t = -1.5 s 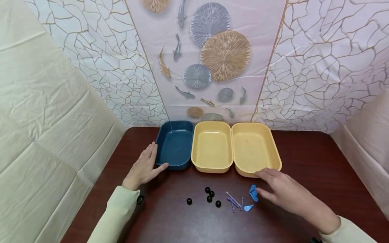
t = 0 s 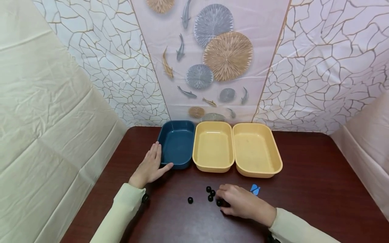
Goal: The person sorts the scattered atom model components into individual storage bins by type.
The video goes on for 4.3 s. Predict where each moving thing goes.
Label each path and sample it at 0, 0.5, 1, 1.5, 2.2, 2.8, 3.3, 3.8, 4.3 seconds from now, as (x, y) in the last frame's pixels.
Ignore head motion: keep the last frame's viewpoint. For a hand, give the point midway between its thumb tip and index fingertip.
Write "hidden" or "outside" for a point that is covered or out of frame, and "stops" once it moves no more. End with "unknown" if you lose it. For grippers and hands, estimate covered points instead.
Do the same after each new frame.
black atom model ball: (219, 202) (218, 202) (216, 195) (213, 180) (202, 160) (191, 149) (186, 146) (184, 150) (185, 159)
right hand: (222, 202) (221, 202) (220, 195) (216, 181) (206, 160) (196, 150) (190, 148) stops

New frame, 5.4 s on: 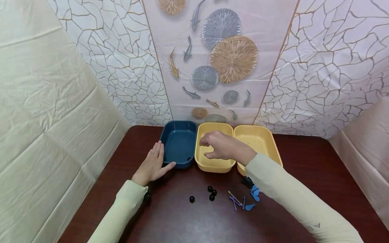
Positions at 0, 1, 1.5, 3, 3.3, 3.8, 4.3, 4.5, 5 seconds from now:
black atom model ball: (214, 192) (214, 192) (214, 192) (220, 179) (219, 173) (213, 161) (205, 151) (200, 150) (194, 147)
right hand: (206, 150) (218, 184) (218, 192) (224, 181) (223, 174) (217, 163) (210, 153) (205, 152) (196, 149)

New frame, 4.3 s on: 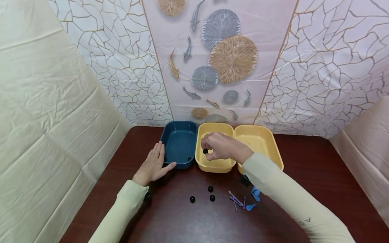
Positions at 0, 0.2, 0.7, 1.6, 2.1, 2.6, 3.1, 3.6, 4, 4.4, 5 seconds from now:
black atom model ball: (205, 151) (200, 150) (194, 147) (189, 155) stops
right hand: (210, 153) (205, 152) (197, 149) (192, 144) (197, 143) (203, 146) (212, 161) (214, 180) (215, 186) stops

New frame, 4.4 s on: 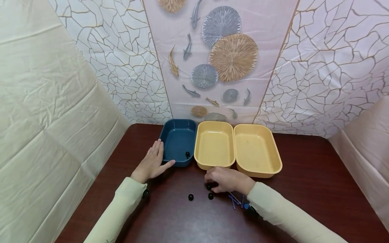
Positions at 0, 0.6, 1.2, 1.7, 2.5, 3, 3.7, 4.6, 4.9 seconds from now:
black atom model ball: (208, 186) (209, 186) (209, 184) (209, 175) (202, 159) (194, 152) (185, 146) (189, 151) (189, 151)
right hand: (212, 186) (212, 187) (212, 185) (213, 176) (206, 161) (198, 153) (189, 148) (190, 146) (194, 152)

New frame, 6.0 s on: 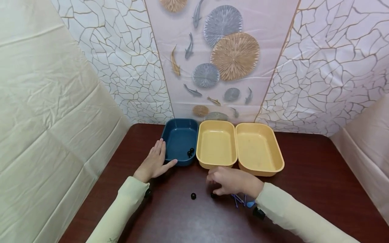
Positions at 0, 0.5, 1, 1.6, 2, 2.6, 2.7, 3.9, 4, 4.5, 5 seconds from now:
black atom model ball: (213, 194) (213, 194) (212, 191) (211, 178) (205, 165) (195, 150) (194, 148) (185, 145) stops
right hand: (214, 188) (216, 195) (216, 192) (214, 180) (208, 167) (198, 152) (197, 151) (192, 143) (193, 142) (199, 146) (199, 162)

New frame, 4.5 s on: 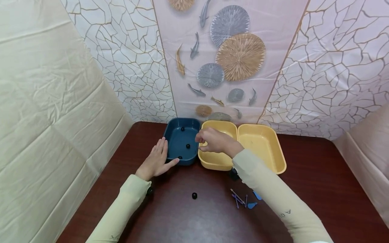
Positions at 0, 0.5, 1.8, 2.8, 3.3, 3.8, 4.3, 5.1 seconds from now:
black atom model ball: (194, 196) (194, 196) (195, 196) (195, 181) (196, 171) (198, 161) (197, 152) (190, 154)
right hand: (202, 146) (202, 162) (198, 197) (197, 183) (199, 173) (198, 162) (199, 154) (193, 148)

